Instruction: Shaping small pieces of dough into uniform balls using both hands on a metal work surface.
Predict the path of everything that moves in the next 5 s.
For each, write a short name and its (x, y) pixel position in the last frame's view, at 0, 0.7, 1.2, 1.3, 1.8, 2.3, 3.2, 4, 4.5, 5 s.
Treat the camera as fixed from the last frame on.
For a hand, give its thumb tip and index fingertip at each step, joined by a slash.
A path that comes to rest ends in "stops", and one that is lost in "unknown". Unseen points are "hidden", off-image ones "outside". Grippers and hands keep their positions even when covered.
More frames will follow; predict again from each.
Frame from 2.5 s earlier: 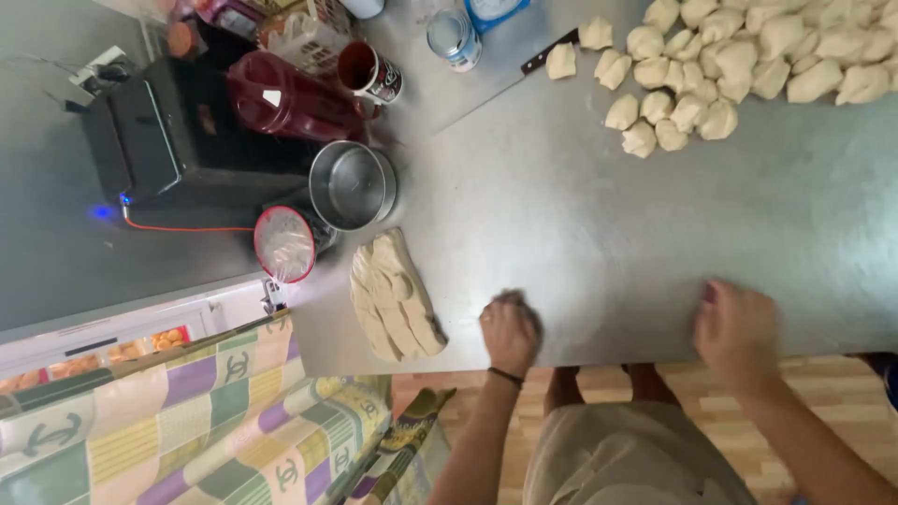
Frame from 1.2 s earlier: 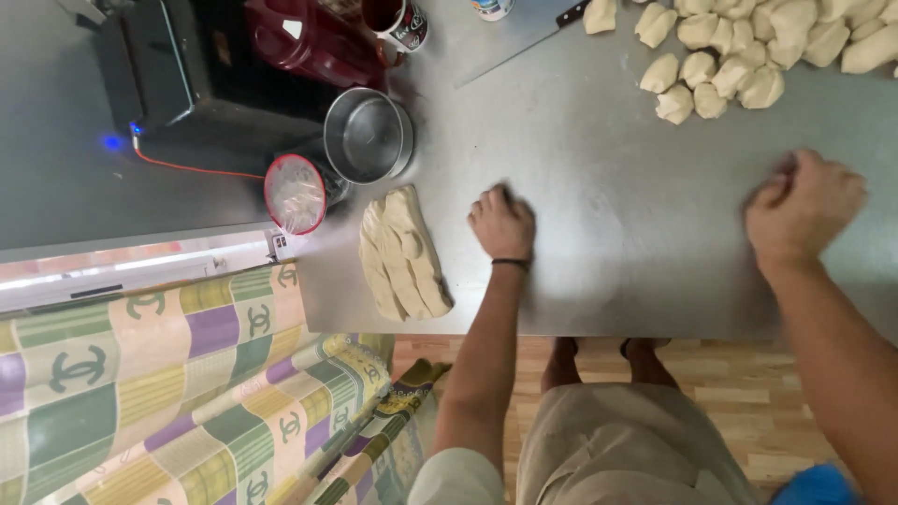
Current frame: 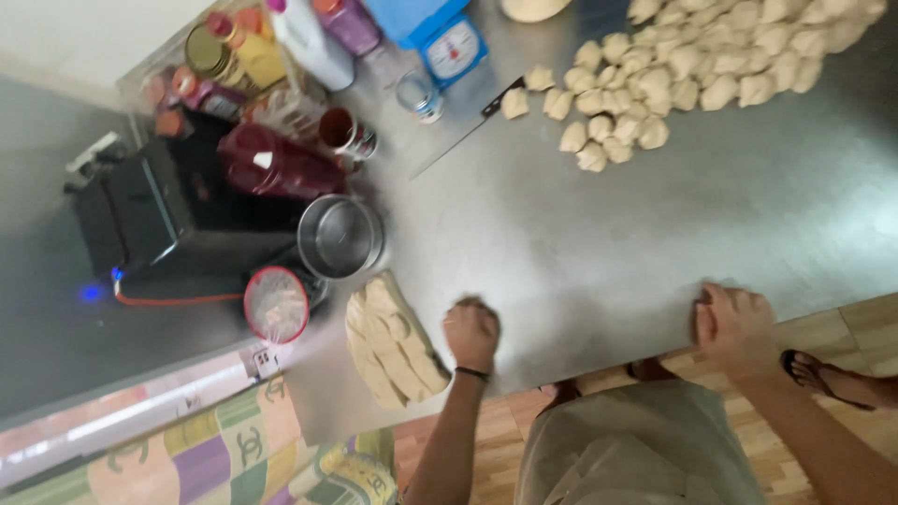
dough piece: hidden hidden (746, 91) (720, 112) (707, 282) hidden hidden hidden hidden hidden
left hand: (482, 310)/(480, 302) (865, 172)/(871, 150) (671, 96)/(669, 66) (685, 104)/(679, 86) (492, 303)/(483, 284) (495, 308)/(489, 298) (519, 328)/(514, 316) (523, 248)/(514, 237) (521, 257)/(515, 246) (534, 279)/(528, 265)
right hand: (704, 297)/(709, 280) outside (749, 118)/(752, 85) (726, 122)/(722, 97) (704, 271)/(708, 273) (709, 258)/(716, 250) (708, 284)/(713, 275) (677, 202)/(678, 194) (680, 221)/(678, 209) (680, 249)/(678, 240)

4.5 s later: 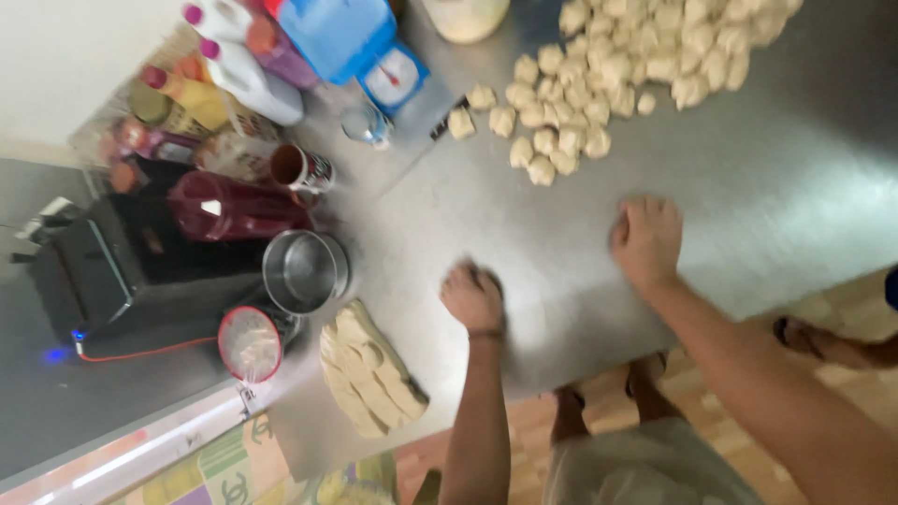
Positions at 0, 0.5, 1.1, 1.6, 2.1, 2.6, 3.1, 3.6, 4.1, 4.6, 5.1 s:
dough piece: hidden hidden hidden (566, 286) (756, 152) stops
left hand: (479, 275)/(473, 265) (493, 297)/(486, 284) (450, 302)/(449, 293) (580, 278)/(576, 262) (710, 123)/(697, 98) (560, 215)/(553, 205) (449, 302)/(442, 295) (451, 293)/(446, 291) (452, 298)/(447, 292) (450, 317)/(444, 306) (462, 341)/(458, 330)
right hand: (629, 226)/(626, 215) (631, 255)/(629, 246) (685, 296)/(682, 288) (688, 278)/(676, 262) unknown

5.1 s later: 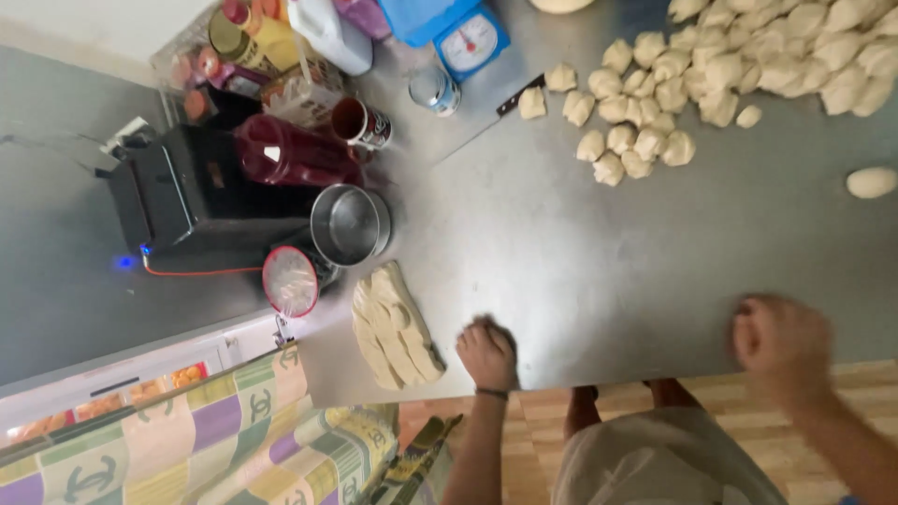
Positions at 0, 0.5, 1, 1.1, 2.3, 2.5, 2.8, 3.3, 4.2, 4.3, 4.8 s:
dough piece: (678, 147) (678, 147) (678, 147) (678, 147) (678, 147) (678, 147) (688, 191) hidden hidden hidden hidden
left hand: (492, 329)/(490, 317) (488, 336)/(485, 325) (470, 324)/(471, 319) (467, 299)/(466, 291) outside (748, 202)/(755, 166) (685, 204)/(697, 188) (480, 313)/(471, 295) (508, 338)/(512, 332) (490, 345)/(491, 338) (486, 337)/(486, 333)
right hand: (743, 312)/(747, 302) (735, 325)/(737, 325) (733, 320)/(739, 310) (744, 289)/(744, 277) unknown

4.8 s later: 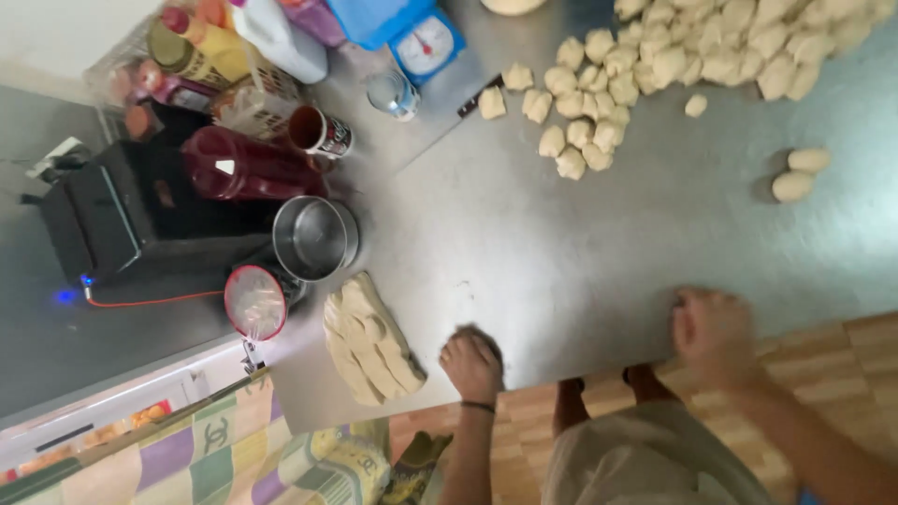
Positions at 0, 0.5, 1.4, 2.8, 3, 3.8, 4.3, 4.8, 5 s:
dough piece: (570, 163) (570, 163) (570, 163) (570, 163) (570, 163) (570, 163) (581, 194) hidden hidden
dough piece: (596, 156) (596, 156) (596, 156) (596, 156) (596, 156) (596, 156) (605, 184) hidden hidden
left hand: (472, 333)/(471, 329) (475, 343)/(471, 332) (482, 325)/(481, 316) (466, 322)/(462, 313) (430, 315)/(431, 312) (830, 270)/(828, 247) (583, 200)/(575, 181) (441, 298)/(424, 283) (458, 261)/(454, 257)
right hand: (678, 307)/(682, 288) (684, 321)/(684, 300) (660, 300)/(661, 272) (655, 326)/(654, 297) (696, 324)/(708, 308) unknown

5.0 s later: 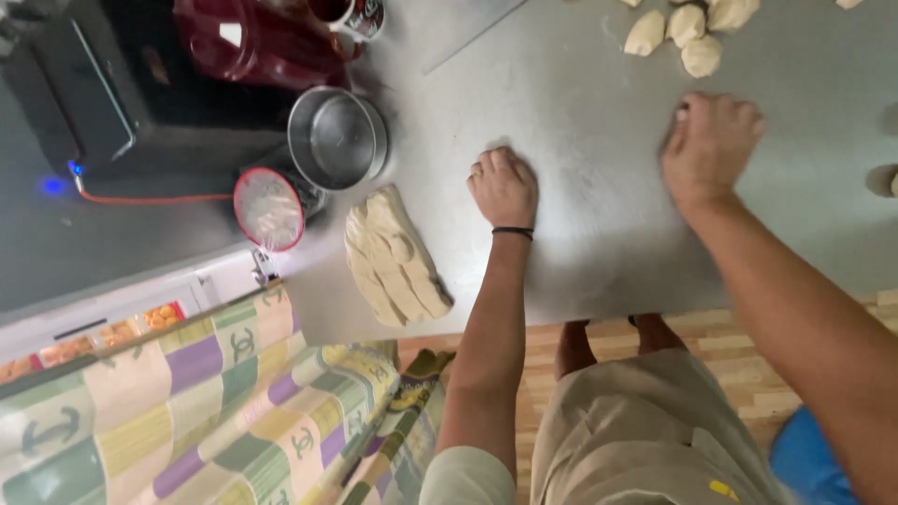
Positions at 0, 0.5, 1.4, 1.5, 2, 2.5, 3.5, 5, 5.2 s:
dough piece: hidden hidden hidden hidden hidden hidden hidden outside (831, 119)
left hand: (513, 168)/(508, 164) (515, 172)/(509, 165) (497, 234)/(493, 225) (497, 196)/(491, 188) (501, 204)/(492, 193) (493, 204)/(485, 193) (522, 217)/(517, 209) (688, 166)/(683, 144) (695, 185)/(696, 173)
right hand: (685, 131)/(686, 135) (720, 129)/(726, 123) (777, 205)/(784, 186) (745, 153)/(751, 139) (754, 164)/(767, 136) (768, 162)/(778, 138) (760, 226)/(766, 208) outside (822, 136)/(859, 92)

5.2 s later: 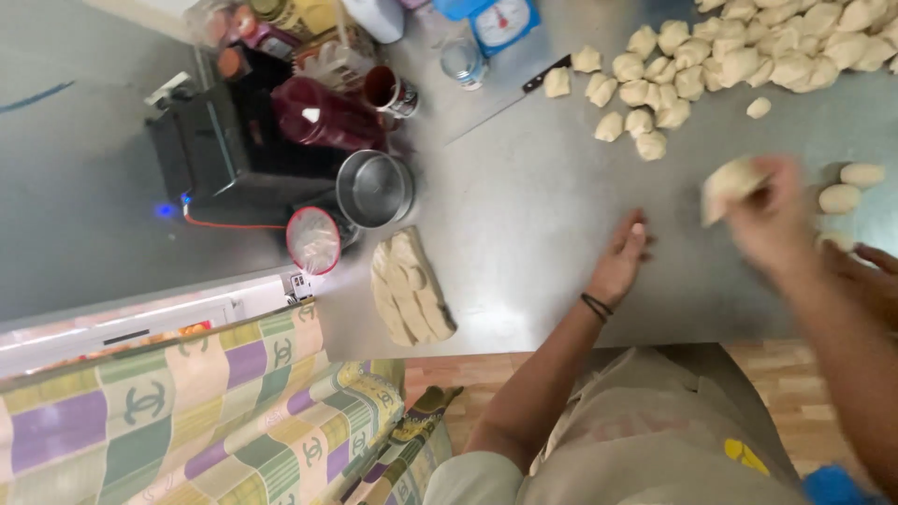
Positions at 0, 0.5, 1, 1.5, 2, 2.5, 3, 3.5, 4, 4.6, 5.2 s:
dough piece: (732, 187) (589, 253) (582, 241) (496, 305) hidden hidden hidden hidden hidden hidden hidden
left hand: (641, 229)/(647, 220) (542, 244)/(575, 240) (563, 251)/(559, 234) (500, 305)/(492, 292) (515, 227)/(510, 226) (519, 205)/(517, 200) (510, 202)/(506, 197) (509, 205)/(505, 198) (501, 208)/(497, 199) (511, 234)/(509, 231) (489, 243)/(489, 236)
right hand: (727, 199)/(750, 169) (593, 264)/(590, 244) unknown

